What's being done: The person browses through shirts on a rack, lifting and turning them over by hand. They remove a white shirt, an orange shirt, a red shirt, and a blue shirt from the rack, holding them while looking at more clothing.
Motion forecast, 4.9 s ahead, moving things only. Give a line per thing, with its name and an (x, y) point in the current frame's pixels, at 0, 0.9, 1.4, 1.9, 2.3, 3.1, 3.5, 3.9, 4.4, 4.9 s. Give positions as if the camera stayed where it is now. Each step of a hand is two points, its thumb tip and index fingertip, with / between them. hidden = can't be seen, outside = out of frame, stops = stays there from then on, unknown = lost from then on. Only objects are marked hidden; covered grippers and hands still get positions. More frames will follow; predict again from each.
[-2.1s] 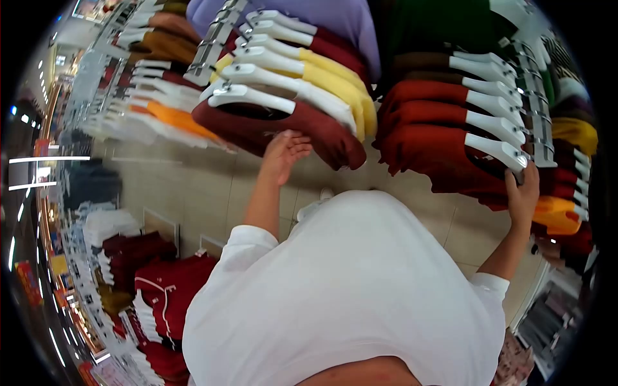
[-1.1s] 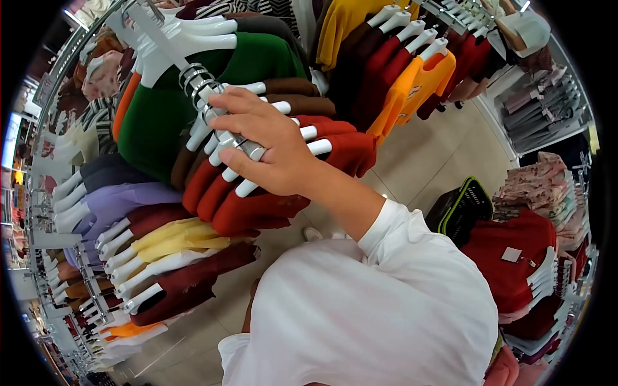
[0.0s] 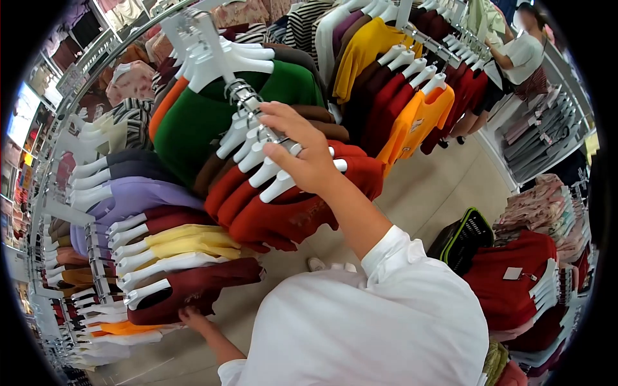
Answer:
white T-shirt with black rectangular logo: (126, 340) (126, 340) (126, 340) (126, 340) (126, 340) (123, 343) (124, 338) (121, 351) (159, 377) outside
left hand: (187, 306)/(180, 305) (247, 344)/(247, 344) (255, 355)/(258, 351) (269, 367)/(273, 365) (260, 383)/(260, 382) outside outside (189, 384)/(192, 382) outside outside
right hand: (268, 150)/(263, 121) (174, 264)/(161, 240) (173, 289)/(154, 277) (246, 304)/(235, 285) (322, 334)/(325, 325) (110, 347)/(100, 335) (105, 343)/(103, 333) (114, 363)/(113, 357) (129, 375)/(129, 372) (132, 385)/(132, 383)

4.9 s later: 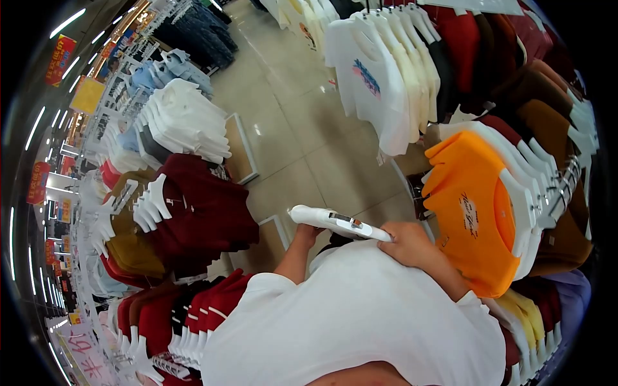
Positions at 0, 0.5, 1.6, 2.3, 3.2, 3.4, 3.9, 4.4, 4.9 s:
white T-shirt with black rectangular logo: (336, 224) (303, 188) (250, 124) (271, 84) (244, 44) (247, 36) (240, 16) (253, 4) (250, 0)
left hand: (315, 209)/(322, 211) (292, 191)/(289, 188) (229, 127)/(233, 127) (248, 97)/(251, 98) (237, 97)/(237, 97) (241, 99)/(241, 100) (237, 47)/(239, 48) outside outside
right hand: (382, 244)/(384, 238) (307, 175)/(313, 170) (253, 80)/(255, 80) (269, 51)/(274, 51) (244, 32)/(250, 32) (249, 24)/(254, 24) (246, 9)/(248, 10) (255, 2)/(257, 2) outside

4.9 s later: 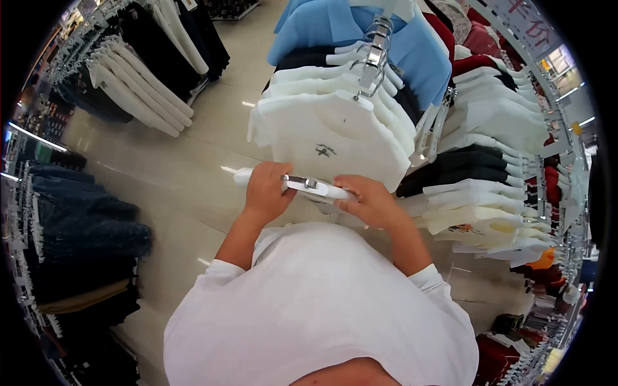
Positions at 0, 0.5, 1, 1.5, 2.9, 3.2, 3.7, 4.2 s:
white T-shirt with black rectangular logo: (304, 188) (285, 188) (289, 184) (327, 153) stops
off-white T-shirt with small dark print: (328, 143) (318, 131) (370, 174) (408, 272) (317, 227) (317, 224) (317, 224) (318, 235)
left hand: (292, 186)/(290, 170) (263, 167)/(261, 152) (263, 155)/(262, 130) (330, 113)/(338, 87) (379, 54)/(389, 52) (383, 56)/(390, 50) (383, 53)/(390, 39) (385, 55)/(394, 44)
right hand: (344, 204)/(339, 187) (350, 119)/(367, 111) (412, 188)/(422, 184) (431, 279)/(439, 279) (340, 258)/(350, 258) (341, 257)/(350, 257) (341, 255)/(350, 255) (342, 266)/(351, 264)

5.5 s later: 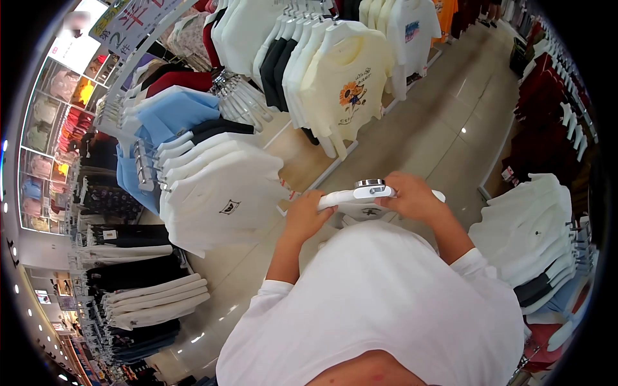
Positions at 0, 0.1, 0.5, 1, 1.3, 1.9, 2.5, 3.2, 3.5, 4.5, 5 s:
off-white T-shirt with small dark print: (372, 205) (378, 201) (397, 187) (430, 170) (433, 134) (434, 85) (454, 74) (378, 62) (348, 72) (342, 78) (340, 85)
cream T-shirt with sunflower print: (350, 89) (350, 89) (350, 89) (350, 89) (350, 89) (353, 77) (357, 102) (376, 145) (371, 149) (344, 123) (340, 127)
left hand: (334, 209)/(324, 197) (343, 206)/(334, 195) (370, 191)/(363, 180) (413, 146)/(404, 138) (403, 90)/(395, 89) (335, 36)/(342, 35) (379, 58)/(375, 55) (409, 98)/(398, 90) (401, 101)/(388, 90) (371, 89)/(366, 78) (363, 94)/(360, 84)
right hand: (381, 201)/(383, 194) (393, 198)/(395, 190) (415, 182)/(418, 169) (452, 143)/(460, 139) (458, 101)/(465, 101) (457, 48)/(460, 50) (469, 39)/(470, 41) (371, 11)/(373, 15) (334, 23)/(335, 28) (348, 31)/(338, 18) (351, 34)/(338, 22)

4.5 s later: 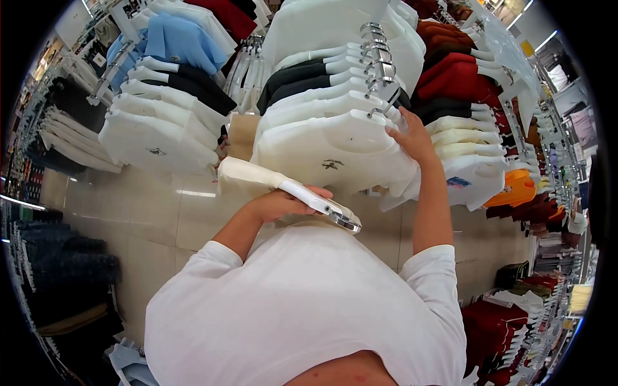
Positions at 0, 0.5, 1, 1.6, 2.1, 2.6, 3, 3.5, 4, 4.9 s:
cream T-shirt with sunflower print: (288, 191) (279, 189) (275, 189) (282, 195) (290, 197) (291, 195) (290, 194) (317, 208) (380, 264) (429, 287)
left hand: (311, 212)/(328, 195) (297, 209)/(316, 194) (294, 209)/(313, 195) (298, 211)/(316, 195) (310, 210)/(328, 196) (316, 212)/(336, 195) (303, 203)/(322, 187) (330, 216)/(347, 204) (401, 286)/(407, 267) (443, 304)/(447, 293)
right hand: (389, 130)/(402, 108) (390, 135)/(398, 109) (396, 135)/(400, 105) (394, 142)/(406, 128) (373, 196)/(379, 187) (347, 207)/(343, 196) (340, 222)/(357, 196) (364, 238)/(381, 223) (403, 284)/(421, 272) (427, 310)/(448, 303)

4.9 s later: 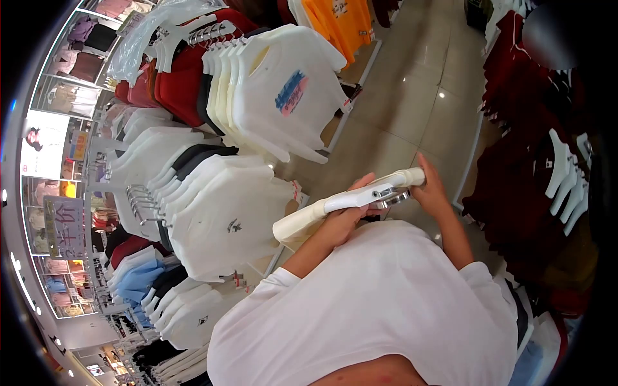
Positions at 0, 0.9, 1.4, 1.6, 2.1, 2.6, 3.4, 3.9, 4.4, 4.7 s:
cream T-shirt with sunflower print: (348, 201) (303, 148) (297, 153) (300, 143) (306, 106) (290, 93) (294, 91) stops
white T-shirt with blue and pink print: (290, 93) (287, 91) (284, 85) (300, 68) (398, 27) (433, 49) (414, 40) (402, 46) (406, 80) (408, 67)
left hand: (368, 200)/(372, 176) (287, 124)/(292, 108) (286, 126)/(284, 109) (291, 109)/(291, 95) (270, 63)/(276, 55) (250, 57)/(258, 51) (284, 53)/(296, 51) (354, 63)/(341, 50) (354, 78)/(349, 71) (369, 57)/(363, 54)
right hand: (414, 186)/(420, 153) (272, 35)/(265, 52) (263, 27)/(258, 43) outside/(284, 12) outside outside outside outside (395, 25)/(379, 27) (411, 9)/(390, 13)

